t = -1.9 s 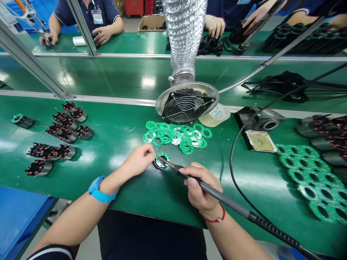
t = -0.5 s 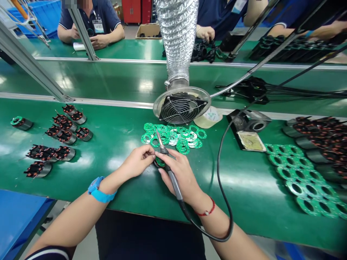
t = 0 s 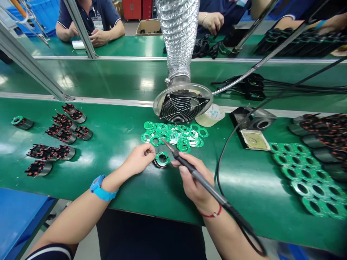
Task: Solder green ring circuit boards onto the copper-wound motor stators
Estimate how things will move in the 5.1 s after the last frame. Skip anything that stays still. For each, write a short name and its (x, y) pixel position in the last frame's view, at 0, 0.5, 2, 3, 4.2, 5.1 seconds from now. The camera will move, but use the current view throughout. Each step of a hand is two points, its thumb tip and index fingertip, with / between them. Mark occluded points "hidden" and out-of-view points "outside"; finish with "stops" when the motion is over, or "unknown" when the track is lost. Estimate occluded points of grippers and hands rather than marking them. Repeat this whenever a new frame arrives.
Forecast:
soldering iron: (196, 176) (208, 186) (178, 168) (189, 164) (180, 169) (221, 143)
copper-wound stator with green ring board: (162, 160) (162, 157) (159, 162) (166, 159) (176, 162) (143, 132)
left hand: (154, 155)/(154, 157) (154, 155)/(153, 157) (163, 166)/(166, 152) (163, 167)/(167, 145) (162, 164)/(163, 152) (143, 135)/(138, 126)
right hand: (178, 167)/(177, 155) (185, 172)/(179, 168) (165, 163)/(167, 149) (174, 157)/(177, 145) (164, 166)/(171, 149) (214, 132)/(212, 124)

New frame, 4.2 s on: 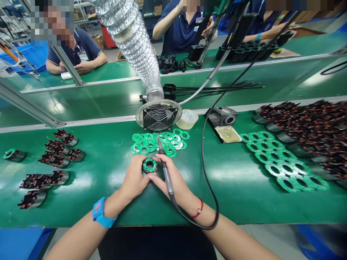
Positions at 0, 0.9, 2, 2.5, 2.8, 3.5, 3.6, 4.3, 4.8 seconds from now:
soldering iron: (166, 173) (197, 143) (210, 139) (170, 173) (148, 160) (186, 181) (186, 177) (192, 171) (192, 173)
copper-wound stator with green ring board: (150, 166) (125, 146) (95, 118) stops
copper-wound motor stator: (70, 139) (70, 139) (64, 142) (123, 164) (135, 171) (142, 172) (141, 170) (145, 165) (145, 165)
left hand: (152, 171)/(150, 160) (131, 147)/(126, 140) (76, 143)/(68, 141) (124, 171)/(125, 165) (122, 181)/(124, 166) (139, 178)/(148, 163) (142, 177)/(148, 162) (149, 171)/(151, 156) (149, 171)/(151, 155)
right hand: (153, 173)/(156, 156) (189, 136)/(187, 129) (199, 137)/(200, 128) (161, 169)/(157, 163) (147, 159)/(140, 155) (166, 173)/(162, 163) (170, 170)/(167, 163) (174, 166)/(169, 165) (173, 167)/(169, 166)

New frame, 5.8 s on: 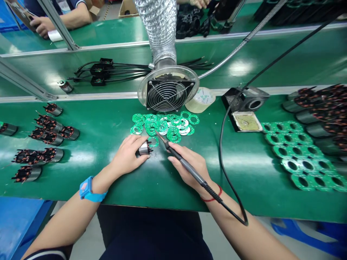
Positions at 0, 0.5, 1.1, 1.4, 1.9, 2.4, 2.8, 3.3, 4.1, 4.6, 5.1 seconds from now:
soldering iron: (187, 165) (176, 162) (163, 162) (164, 168) (160, 162) (166, 168) (169, 165) (170, 164) (160, 160) (159, 159) (169, 165)
copper-wound motor stator: (144, 148) (141, 154) (145, 161) (144, 160) (149, 155) (148, 156) (153, 157) (150, 159) (147, 155) stops
green ring circuit board: (153, 142) (159, 151) (156, 166) (162, 163) (158, 150) (157, 153) (157, 155) (153, 158) (151, 153) stops
left hand: (148, 154)/(150, 138) (147, 163)/(147, 145) (148, 169)/(152, 154) (146, 169)/(150, 154) (147, 160)/(152, 150) (152, 163)/(153, 150) (158, 162)/(158, 150) (150, 163)/(160, 154) (144, 164)/(149, 144) (145, 152)/(145, 154) (141, 147)/(141, 150)
right hand: (169, 157)/(167, 145) (160, 154)/(161, 143) (148, 160)/(151, 143) (152, 170)/(153, 153) (153, 156)/(147, 143) (157, 160)/(154, 147) (163, 160)/(156, 145) (162, 159)/(159, 146) (153, 159)/(147, 144) (148, 159)/(146, 142) (156, 157)/(152, 144)

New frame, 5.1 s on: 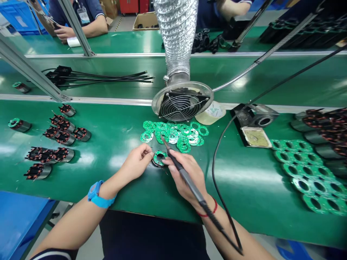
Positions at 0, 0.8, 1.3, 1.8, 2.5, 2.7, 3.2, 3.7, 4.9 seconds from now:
soldering iron: (184, 176) (196, 174) (177, 163) (177, 165) (174, 177) (189, 176) (204, 183) (169, 173) (172, 173)
left hand: (153, 153)/(152, 156) (152, 155)/(151, 157) (158, 162)/(154, 159) (154, 162)/(156, 161) (153, 156)/(152, 158) (152, 156)/(151, 158) (151, 155)/(150, 158) (151, 154)/(149, 157) (154, 157)/(153, 160)
right hand: (170, 165)/(168, 153) (181, 165)/(178, 153) (166, 161)/(166, 145) (166, 162)/(165, 147) (164, 166)/(157, 157) (173, 166)/(172, 152) (182, 173)/(176, 168) (164, 167)/(154, 151) (165, 167)/(157, 154)

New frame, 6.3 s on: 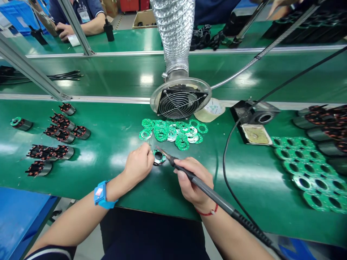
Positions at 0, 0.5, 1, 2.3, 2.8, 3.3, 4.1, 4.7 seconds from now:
soldering iron: (198, 183) (175, 164) (171, 168) (202, 156) (221, 137) (222, 142) (198, 144) (192, 152)
copper-wound motor stator: (158, 157) (156, 158) (159, 156) (162, 155) (136, 126) (127, 116) (108, 94) (108, 94)
green ring circuit board: (159, 156) (157, 155) (159, 155) (163, 153) (134, 124) (125, 114) (106, 91) (106, 91)
copper-wound motor stator: (81, 132) (81, 132) (81, 132) (81, 132) (81, 132) (81, 132) (81, 132) (129, 155)
left hand: (148, 152)/(150, 156) (149, 151)/(151, 151) (157, 160)/(159, 149) (159, 161)/(159, 140) (143, 138)/(138, 127) unknown
right hand: (177, 170)/(172, 163) (162, 160)/(164, 143) (163, 157)/(159, 149) (189, 146)/(189, 134) (211, 128)/(216, 115) (211, 131)/(209, 119) (186, 146)/(189, 133) (181, 156)/(183, 142)

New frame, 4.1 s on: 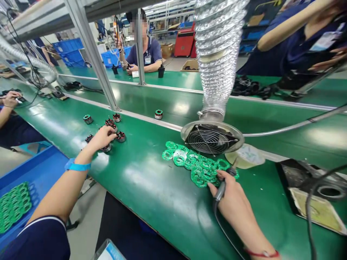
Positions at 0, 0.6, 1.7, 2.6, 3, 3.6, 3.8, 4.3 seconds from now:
soldering iron: (223, 186) (214, 190) (187, 191) (235, 237) (233, 237) (227, 236) (225, 232) (209, 209)
copper-wound motor stator: (120, 136) (152, 167) (168, 175) (178, 181) (178, 181) (178, 181) (178, 180) (174, 187)
green ring circuit board: hidden hidden (183, 176) (192, 185) stops
left hand: (117, 135)/(116, 133) (145, 172)/(150, 161) (169, 179)/(175, 165) (175, 185)/(187, 179) (174, 183)/(188, 180) (174, 182)/(187, 182) (174, 182)/(187, 180) (174, 194)/(182, 178)
right hand: (209, 182)/(216, 171) (200, 189)/(206, 176) (190, 189)/(187, 173) (213, 215)/(210, 210) (211, 215)/(208, 210) (209, 214)/(211, 204) (207, 212)/(209, 197) (197, 193)/(202, 183)

